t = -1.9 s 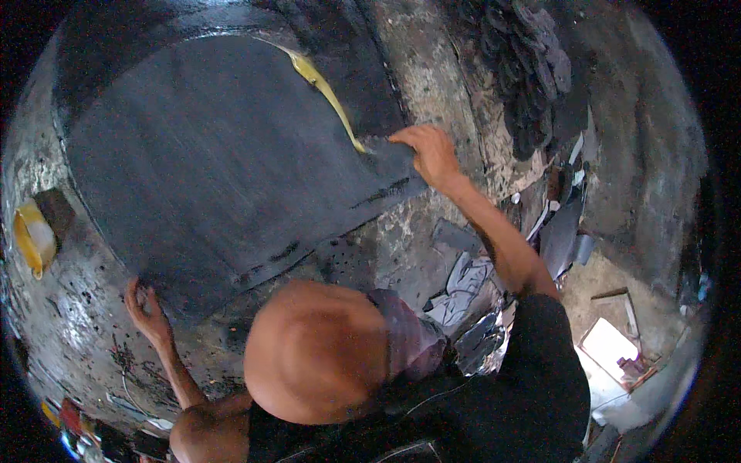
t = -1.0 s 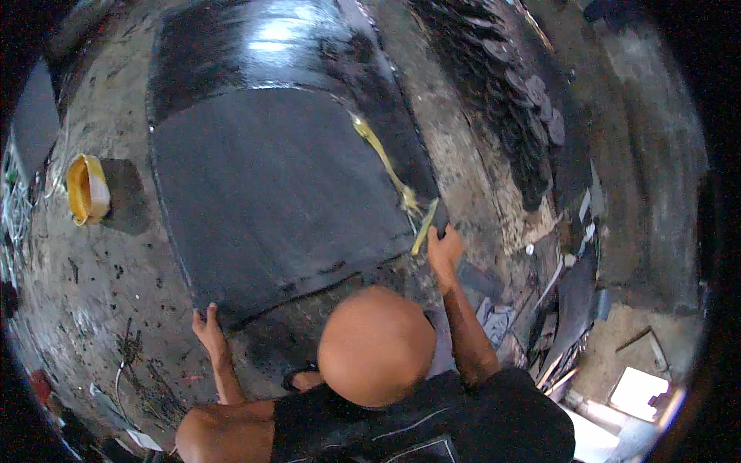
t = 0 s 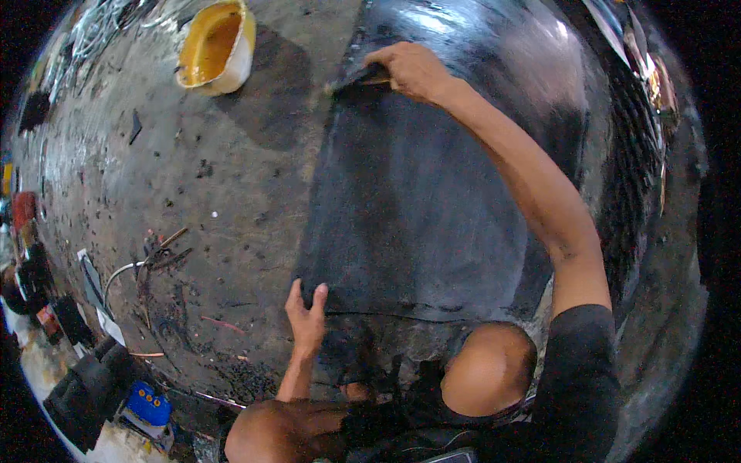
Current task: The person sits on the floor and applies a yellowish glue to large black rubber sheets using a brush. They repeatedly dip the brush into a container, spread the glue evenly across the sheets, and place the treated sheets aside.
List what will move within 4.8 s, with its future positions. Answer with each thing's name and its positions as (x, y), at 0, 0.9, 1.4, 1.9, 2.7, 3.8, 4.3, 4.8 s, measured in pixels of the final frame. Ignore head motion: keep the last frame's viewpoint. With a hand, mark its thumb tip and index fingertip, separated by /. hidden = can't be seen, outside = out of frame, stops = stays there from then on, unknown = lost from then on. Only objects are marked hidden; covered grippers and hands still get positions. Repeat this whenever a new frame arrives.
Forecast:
dark flat glue spreader: (358, 79) (499, 312) (549, 259) (530, 212) (378, 78) (422, 89) (465, 283) (388, 70)
large black rubber sheet: (452, 122) (478, 184) (488, 127) (482, 117) (468, 134) (481, 134) (466, 164) (489, 134)
left hand: (322, 285)/(309, 277) (297, 285)/(302, 275) (370, 245)/(362, 235) (331, 248)/(318, 233) (330, 253)/(317, 239) (332, 245)/(322, 232) (329, 239)/(313, 224) (337, 254)/(327, 237)
right hand: (381, 71)/(361, 56) (512, 327)/(510, 311) (550, 280)/(558, 268) (526, 212)/(534, 217) (412, 69)/(387, 61) (449, 101)/(434, 82) (488, 293)/(478, 281) (418, 78)/(401, 61)

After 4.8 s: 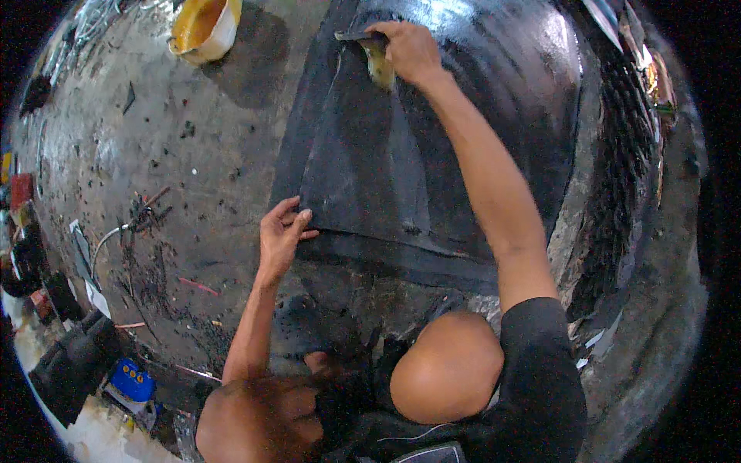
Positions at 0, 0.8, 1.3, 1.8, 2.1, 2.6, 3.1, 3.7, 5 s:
dark flat glue spreader: (360, 37) (396, 104) (283, 193) (315, 204) (347, 208) (353, 193) (556, 183) (502, 218) (183, 29)
large black rubber sheet: (463, 98) (462, 80) (448, 94) (452, 106) stops
left hand: (308, 211)/(300, 197) (312, 211)/(309, 204) (309, 223)/(309, 222) (263, 239)/(264, 228) (231, 240)/(230, 231) (230, 239)/(229, 234) (221, 232)/(217, 229) (219, 250)/(213, 247) (221, 170)/(212, 162)
right hand: (389, 43)/(373, 29) (407, 97)/(404, 87) (318, 188)/(297, 180) (351, 213)/(334, 201) (364, 216)/(363, 198) (389, 205)/(369, 192) (565, 185)/(559, 172) (520, 228)/(510, 217) (223, 12)/(201, 11)

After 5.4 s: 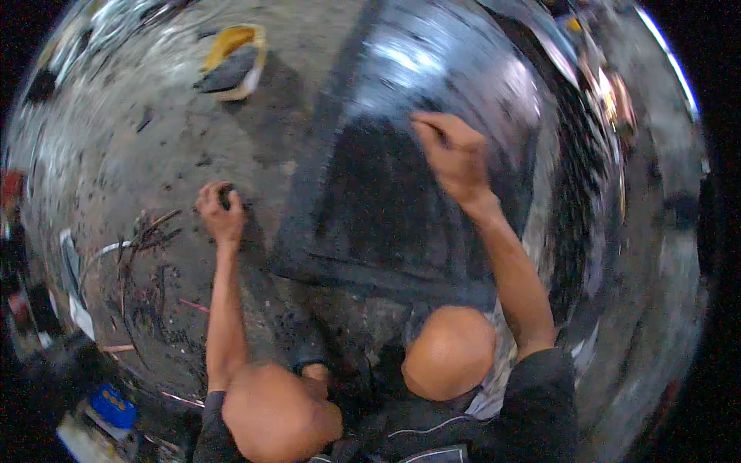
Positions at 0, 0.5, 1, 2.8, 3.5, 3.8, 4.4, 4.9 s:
dark flat glue spreader: (227, 71) (227, 71) (227, 71) (227, 71) (227, 71) (227, 71) (227, 71) (263, 12)
large black rubber sheet: (417, 127) (417, 127) (484, 120) hidden (112, 19) (110, 55) (152, 37) (152, 37)
left hand: (231, 199)/(226, 190) (265, 255)/(266, 248) (325, 231)/(320, 223) unknown
right hand: (427, 127)/(423, 115) (493, 296)/(489, 299) (526, 279)/(522, 282) unknown

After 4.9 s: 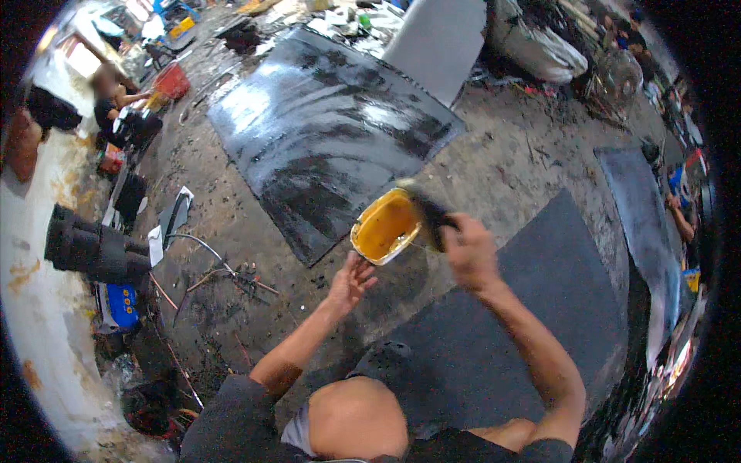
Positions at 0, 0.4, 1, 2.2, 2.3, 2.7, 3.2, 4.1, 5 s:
dark flat glue spreader: (428, 212) (573, 385) (508, 450) (612, 428) (612, 428) (584, 395) (564, 368) (492, 451) (622, 333)
yellow-stained plastic glue tub: (386, 227) (402, 224) (603, 306) (640, 384) (636, 386) (633, 371) (490, 169) (472, 184) (472, 184)
left hand: (352, 254)/(362, 258) (369, 246)/(365, 235) (585, 299)/(585, 278) (638, 377)/(641, 359) (637, 379)/(635, 364) (632, 359)/(621, 352) (474, 179)/(467, 160) (528, 232)/(534, 217) (547, 229)/(554, 213)
right hand: (449, 234)/(451, 222) (557, 394)/(561, 386) (504, 459)/(502, 457) (604, 424)/(608, 426) (604, 424)/(610, 426) (570, 410)/(584, 404) (556, 387)/(558, 376) (495, 447)/(485, 456) (621, 334)/(624, 342)

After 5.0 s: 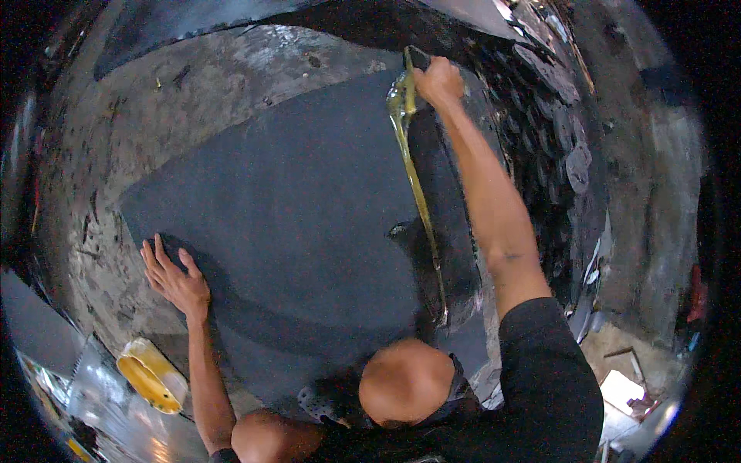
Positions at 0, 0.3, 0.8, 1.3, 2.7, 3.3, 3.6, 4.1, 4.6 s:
dark flat glue spreader: (416, 69) (381, 76) (222, 140) (121, 191) (449, 153) (158, 240) (201, 312) (394, 225) (470, 213)
yellow-stained plastic glue tub: (152, 375) (152, 375) (152, 375) (152, 375) (152, 375) (152, 375) (152, 375) (152, 375) (172, 387)
left hand: (179, 249)/(156, 234) (184, 246)/(160, 230) (253, 326)/(224, 311) (251, 327)/(224, 312) (272, 367)/(256, 356) (283, 365)/(263, 354) (284, 366)/(265, 353) (185, 388)/(168, 400) (187, 379)/(173, 399)
right hand: (415, 68)/(434, 60) (381, 77)/(398, 59) (207, 144)/(226, 118) (129, 192)/(126, 175) (447, 152)/(466, 139) (160, 245)/(160, 222) (194, 285)/(180, 291) (425, 205)/(399, 209) (465, 220)/(476, 211)

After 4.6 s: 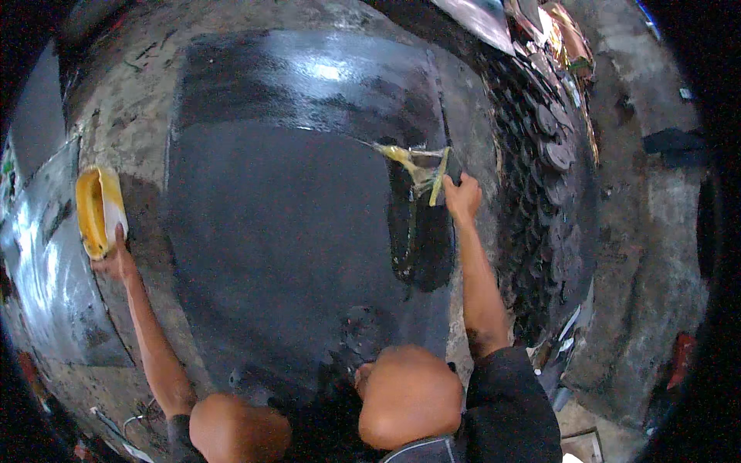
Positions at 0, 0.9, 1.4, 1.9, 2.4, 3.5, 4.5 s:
dark flat glue spreader: (447, 174) (179, 186) (343, 170) (395, 235) (249, 154) (400, 254) (330, 224)
yellow-stained plastic glue tub: (101, 212) (102, 242) (102, 242) (77, 239) (125, 324) stops
left hand: (117, 226)/(90, 247) (233, 320)/(198, 295) (150, 306)/(129, 303) (108, 254)/(85, 276) (207, 364)/(174, 357) (194, 363)/(168, 353) (207, 369)/(181, 361)
right hand: (441, 176)/(453, 177) (194, 161)/(182, 157) (362, 156)/(341, 157) (409, 261)/(413, 247) (249, 155)/(270, 144) (428, 247)/(408, 243) (326, 235)/(343, 227)

